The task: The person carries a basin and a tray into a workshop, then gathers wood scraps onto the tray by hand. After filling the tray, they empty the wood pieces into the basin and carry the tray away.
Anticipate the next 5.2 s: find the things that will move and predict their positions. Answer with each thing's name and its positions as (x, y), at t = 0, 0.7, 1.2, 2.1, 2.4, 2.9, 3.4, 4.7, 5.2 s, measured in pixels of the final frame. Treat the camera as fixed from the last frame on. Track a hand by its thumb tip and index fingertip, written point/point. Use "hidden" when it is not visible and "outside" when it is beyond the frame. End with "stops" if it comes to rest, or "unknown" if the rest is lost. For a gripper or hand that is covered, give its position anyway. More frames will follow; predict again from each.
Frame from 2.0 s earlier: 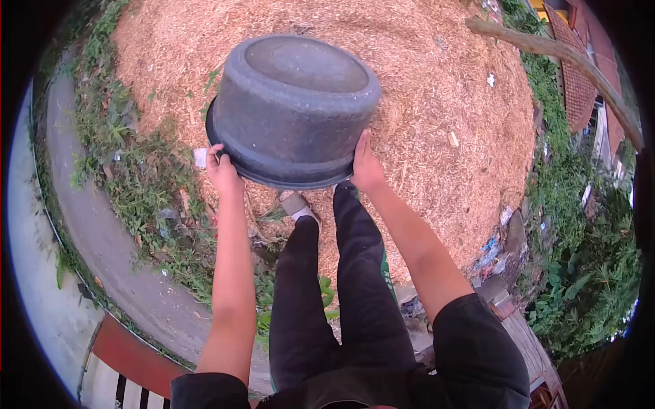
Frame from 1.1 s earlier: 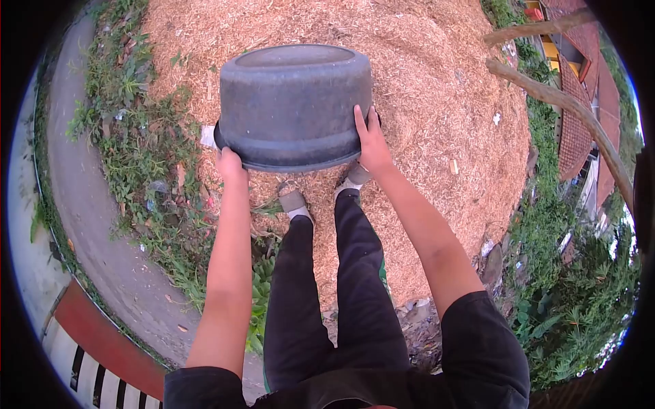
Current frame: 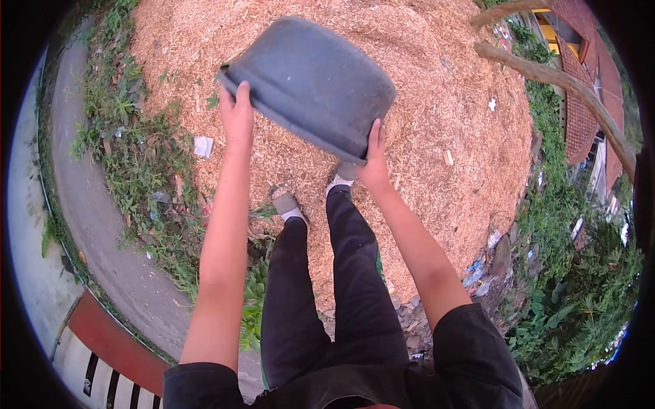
black plastic basin: (309, 90) (364, 90) (341, 93) (178, 301) outside hidden hidden outside outside
left hand: (242, 81)/(238, 74) (265, 178)/(267, 177) (267, 172)/(260, 172) (171, 383)/(112, 351) outside/(107, 391) outside/(108, 404) outside outside outside
right hand: (356, 160)/(377, 120) (389, 157)/(422, 129) (394, 181)/(401, 159) (398, 287)/(442, 235) outside unknown

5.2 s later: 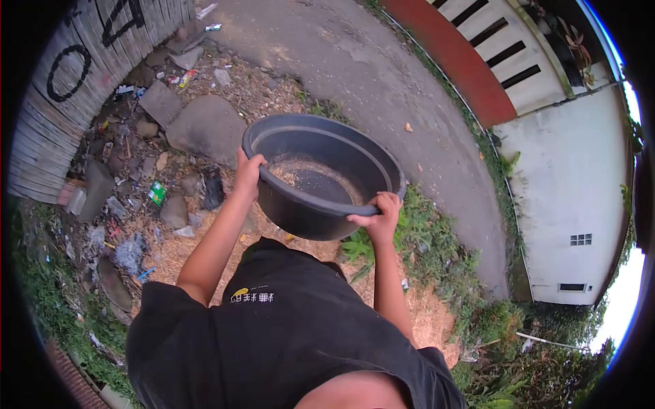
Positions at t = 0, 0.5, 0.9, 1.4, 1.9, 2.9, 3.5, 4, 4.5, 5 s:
black plastic basin: (322, 176) (298, 64) outside outside outside outside outside hidden hidden hidden
left hand: (263, 160)/(257, 143) (240, 55)/(227, 53) outside outside outside outside unknown
right hand: (344, 220)/(375, 210) (317, 77)/(337, 73) outside outside outside outside outside unknown

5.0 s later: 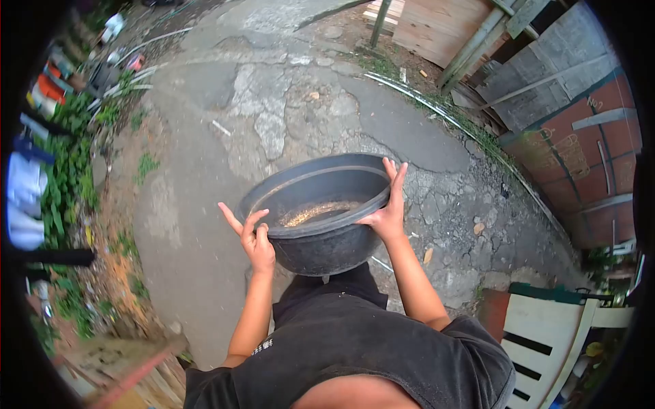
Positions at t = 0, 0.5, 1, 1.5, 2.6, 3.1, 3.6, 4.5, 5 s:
black plastic basin: (319, 213) outside outside outside outside outside outside (515, 6) (538, 36)
left hand: (265, 228)/(269, 217) (268, 5)/outside outside outside outside outside outside (509, 4)/(513, 7) (533, 34)/(536, 35)
right hand: (348, 226)/(409, 164) (325, 4)/outside outside outside outside outside outside (517, 7)/(524, 10) (539, 35)/(545, 37)

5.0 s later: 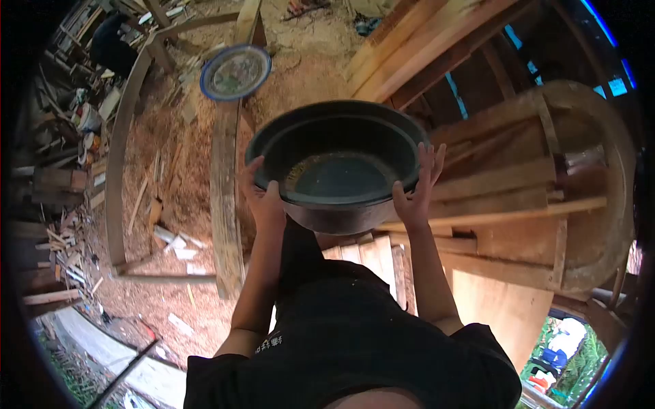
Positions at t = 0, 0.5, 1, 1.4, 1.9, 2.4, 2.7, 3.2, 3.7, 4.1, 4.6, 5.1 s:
black plastic basin: (337, 166) (316, 57) (315, 32) (307, 22) (305, 45) (304, 46) (298, 39) stops
blue-rimmed floral tray: (235, 72) (235, 72) (235, 72) (235, 72) (235, 72) (235, 72) (235, 72) (235, 71) (244, 37) outside outside outside
left hand: (277, 184)/(264, 160) (278, 76)/(273, 66) (293, 59)/(289, 54) (291, 41)/(289, 36) (291, 66)/(286, 62) (288, 63)/(285, 64) (277, 50)/(276, 48) (236, 76)/(227, 77) (227, 45)/(212, 53) outside outside outside
right hand: (403, 184)/(421, 146) (348, 46)/(354, 22) (333, 26)/(340, 14) (327, 22)/(332, 9) (327, 50)/(338, 43) (323, 50)/(331, 46) (295, 45)/(297, 38) (255, 49)/(253, 42) (267, 14)/(268, 6) outside outside outside

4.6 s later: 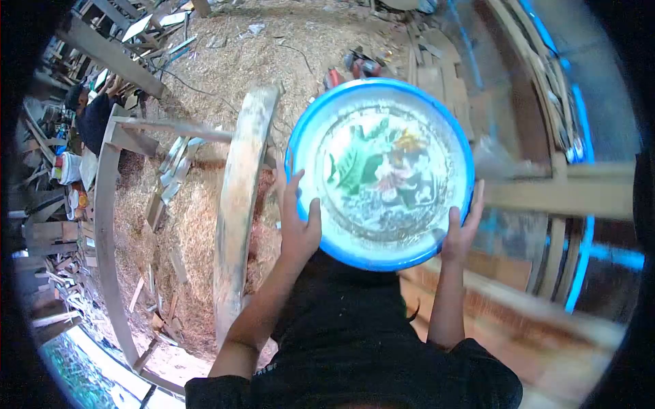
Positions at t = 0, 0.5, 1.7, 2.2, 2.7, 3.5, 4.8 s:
blue-rimmed floral tray: (380, 174) (361, 79) (375, 93) (371, 88) (366, 83) (378, 150) (382, 151)
pale square wood scrap: hidden hidden hidden hidden hidden (420, 125) (387, 162)
left hand: (313, 203)/(300, 174) (323, 79)/(312, 64) (367, 166)/(356, 167) (411, 146)/(401, 148) (426, 97)/(421, 101) (407, 146)/(410, 150) (389, 164)/(388, 166)
right hand: (452, 205)/(478, 183) (415, 70)/(427, 52) (426, 69)/(427, 39) (401, 48)/(381, 27) (354, 64)/(327, 72) (360, 158)/(361, 167) (359, 158)/(359, 166)

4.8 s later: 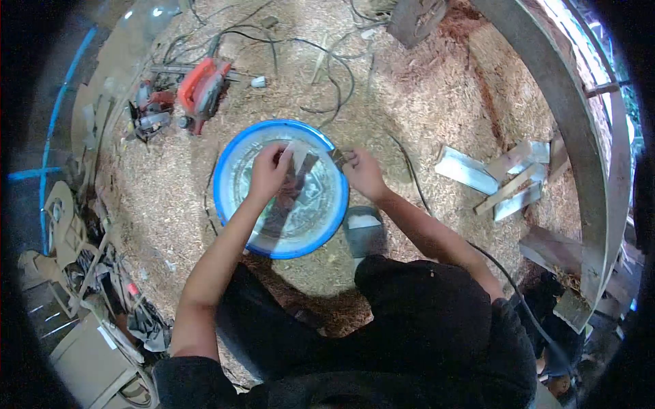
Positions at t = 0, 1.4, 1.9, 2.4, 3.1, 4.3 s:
blue-rimmed floral tray: (280, 189) (280, 189) (280, 189) (280, 189) (279, 189) (249, 174)
pale square wood scrap: (296, 156) (280, 181) stops
narrow dark wood scrap: (338, 158) (305, 171) stops
brown square wood scrap: hidden (386, 62) (308, 151) (280, 162) (269, 155) (269, 155)
left hand: (291, 152)/(290, 150) (255, 183)/(257, 176) (244, 185)/(247, 182) (238, 195)/(241, 191) (229, 201)/(225, 201) (231, 174)/(230, 168)
right hand: (348, 164)/(344, 150) (378, 65)/(395, 56) (303, 145)/(304, 140) (278, 157)/(277, 150) (311, 160)/(316, 132) (298, 128)/(301, 112)

